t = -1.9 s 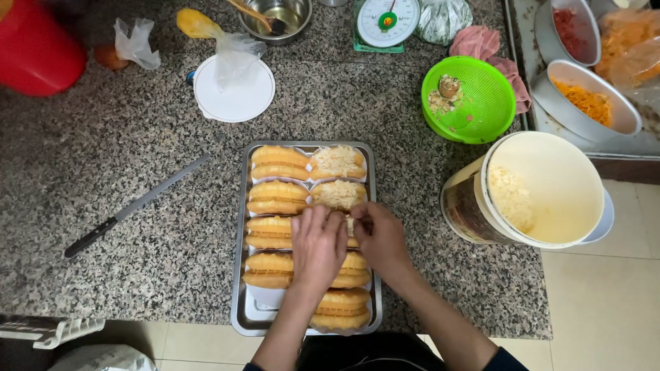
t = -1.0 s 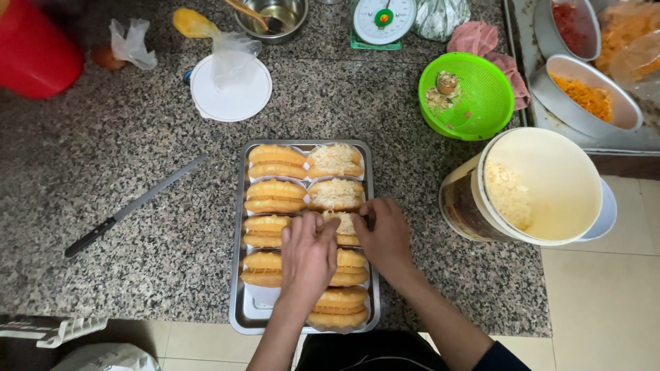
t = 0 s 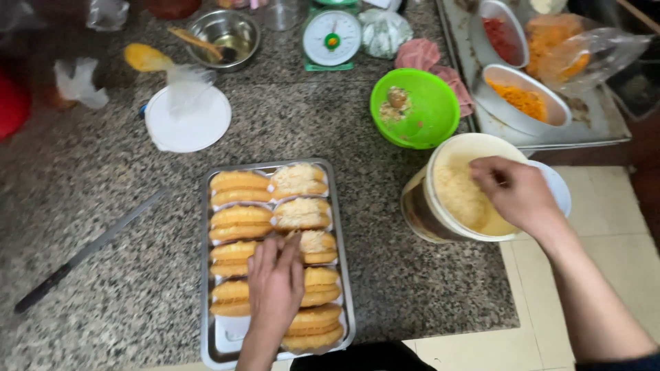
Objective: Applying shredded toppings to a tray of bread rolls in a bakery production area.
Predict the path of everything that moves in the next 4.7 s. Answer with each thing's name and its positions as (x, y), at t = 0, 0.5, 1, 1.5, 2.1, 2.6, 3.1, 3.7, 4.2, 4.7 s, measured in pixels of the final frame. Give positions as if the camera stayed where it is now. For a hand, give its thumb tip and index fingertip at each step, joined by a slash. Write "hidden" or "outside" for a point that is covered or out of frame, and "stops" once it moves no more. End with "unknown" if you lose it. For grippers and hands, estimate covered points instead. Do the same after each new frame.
pinch of pale shredded topping: hidden hidden hidden hidden (466, 183) (303, 240) (295, 247) (298, 250) (303, 252) (309, 249)
left hand: (296, 258)/(298, 233) (306, 259)/(311, 239) (317, 261)/(320, 239) (304, 263)/(309, 244) (274, 269)/(282, 247) (300, 244)/(305, 232) (286, 259)/(291, 251) (284, 262)/(291, 261) (294, 260)/(304, 247) (296, 262)/(302, 262)
right hand: (477, 174)/(472, 169) (437, 181)/(434, 179) (455, 182)/(457, 183) (463, 188)/(463, 193) (462, 174)/(460, 174) (304, 238)/(304, 224) (305, 254)/(301, 245) (308, 256)/(311, 249) (309, 254)/(311, 246) (322, 261)/(321, 255)

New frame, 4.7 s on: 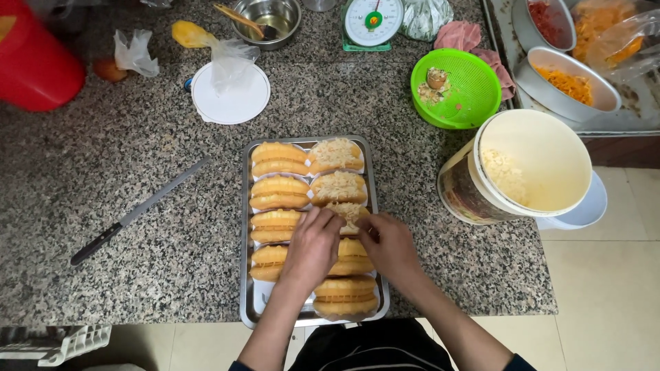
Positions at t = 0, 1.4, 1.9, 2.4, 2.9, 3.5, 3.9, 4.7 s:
left hand: (336, 230)/(342, 230) (320, 246)/(332, 237) (329, 240)/(338, 226) (338, 241)/(342, 220) (336, 233)/(342, 204) (326, 239)/(329, 217) (309, 246)/(305, 216) (328, 234)/(331, 202)
right hand: (360, 232)/(359, 226) (373, 219)/(377, 206) (449, 205)/(450, 197) (553, 156)/(552, 151) (506, 163)/(503, 141) (475, 185)/(468, 182) (510, 162)/(510, 153) (501, 156)/(496, 149)

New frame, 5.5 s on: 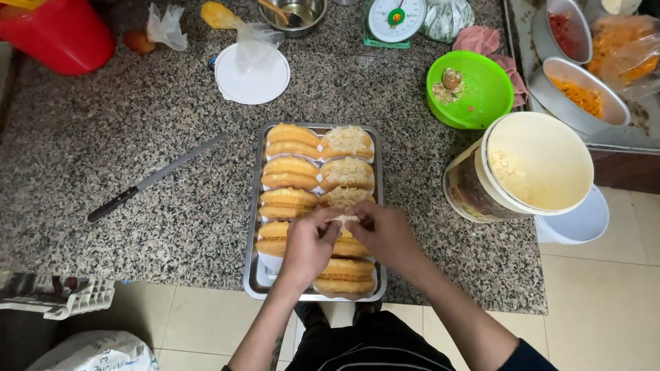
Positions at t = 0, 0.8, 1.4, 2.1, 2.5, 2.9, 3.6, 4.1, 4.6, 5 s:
pinch of pale shredded topping: (345, 220) (345, 232) (354, 237) hidden hidden hidden hidden hidden hidden hidden
pinch of pale shredded topping: hidden hidden hidden hidden hidden hidden (443, 178) (340, 225) (342, 233) (347, 232)
left hand: (339, 224)/(344, 213) (330, 241)/(339, 240) (330, 244)/(343, 243) (350, 234)/(366, 220) (364, 229)/(377, 215) (368, 230)/(382, 216) (405, 208)/(400, 177) (332, 227)/(336, 221) (329, 232)/(333, 228) (335, 232)/(338, 231)
right hand: (348, 226)/(348, 217) (357, 239)/(353, 233) (367, 233)/(367, 232) (515, 164)/(521, 164) (492, 185)/(484, 177) (517, 155)/(511, 139) (453, 173)/(444, 168) (342, 227)/(344, 214) (350, 230)/(350, 221) (356, 231)/(354, 225)

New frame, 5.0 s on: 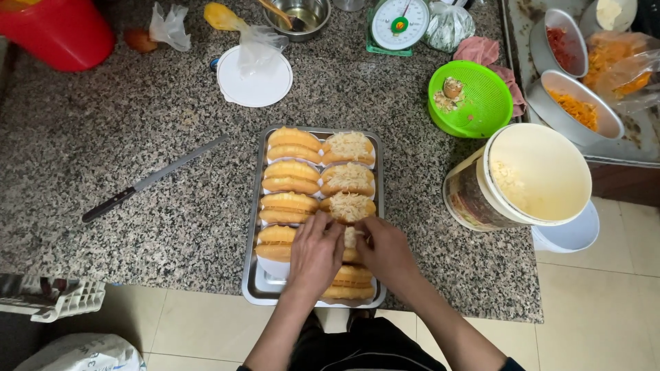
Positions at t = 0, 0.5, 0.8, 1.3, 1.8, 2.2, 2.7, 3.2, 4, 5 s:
left hand: (338, 236)/(341, 235) (333, 234)/(338, 232) (331, 240)/(338, 239) (338, 236)/(339, 236) (355, 231)/(354, 234) (356, 226)/(353, 220) (359, 230)/(356, 222) (364, 233)/(362, 226) (337, 240)/(335, 233) (342, 237)/(340, 231)
right hand: (359, 236)/(357, 229) (359, 238)/(358, 232) (356, 236)/(356, 232) (398, 222)/(397, 215) (523, 160)/(517, 160) (488, 180)/(479, 180) (512, 173)/(505, 179) (525, 162)/(519, 163) (368, 233)/(366, 235) (370, 233)/(380, 232)

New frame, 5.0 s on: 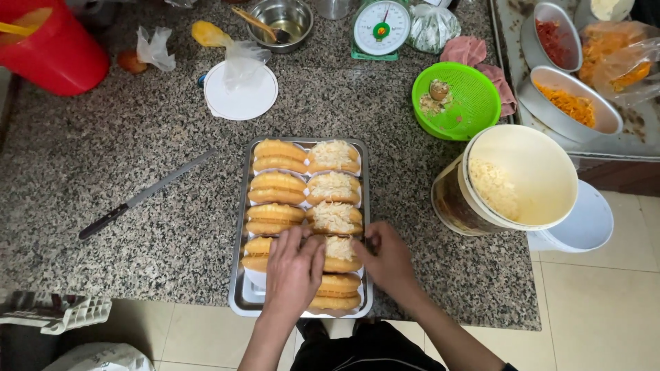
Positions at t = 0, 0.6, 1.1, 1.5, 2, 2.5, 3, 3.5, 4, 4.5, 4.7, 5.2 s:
pinch of pale shredded topping: hidden hidden hidden hidden (505, 162) (498, 157) (354, 230) (321, 252) stops
left hand: (322, 247)/(321, 241) (321, 252)/(321, 242) (316, 245)/(317, 232) (335, 243)/(338, 231) (329, 244)/(331, 234) (328, 240)/(331, 228) (342, 241)/(345, 221) (320, 256)/(324, 242) (314, 263)/(321, 258) (312, 262)/(321, 252) (308, 261)/(316, 255) (313, 264)/(312, 263)
right hand: (353, 242)/(364, 241) (357, 230)/(369, 236) (433, 214)/(436, 213) (484, 208)/(477, 185) (512, 163)/(505, 164) (506, 154)/(500, 151) (362, 227)/(354, 221) (325, 256)/(326, 246) (329, 262)/(328, 257) stops

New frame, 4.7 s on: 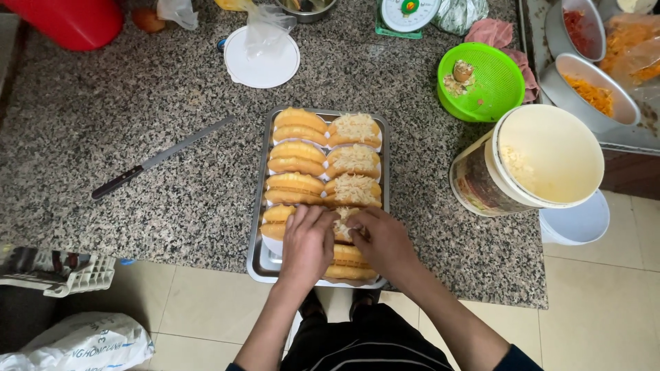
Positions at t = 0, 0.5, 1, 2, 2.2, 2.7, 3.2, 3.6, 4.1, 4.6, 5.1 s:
left hand: (329, 228)/(338, 222) (334, 232)/(333, 230) (342, 235)/(344, 235) (250, 198)/(269, 178) (240, 196)/(258, 175) (200, 237)/(212, 222) (205, 234)/(223, 213) (206, 242)/(224, 227) (187, 244)/(205, 232) (296, 188)/(310, 186) (334, 186)/(345, 177)
right hand: (354, 232)/(351, 227) (354, 229)/(350, 227) (356, 232)/(352, 229) (506, 165)/(507, 157) (502, 182)/(492, 159) (506, 180)/(500, 175) (508, 178)/(504, 169) (505, 181)/(503, 166) (511, 154)/(509, 153) (524, 157)/(521, 159) (535, 138)/(538, 150)

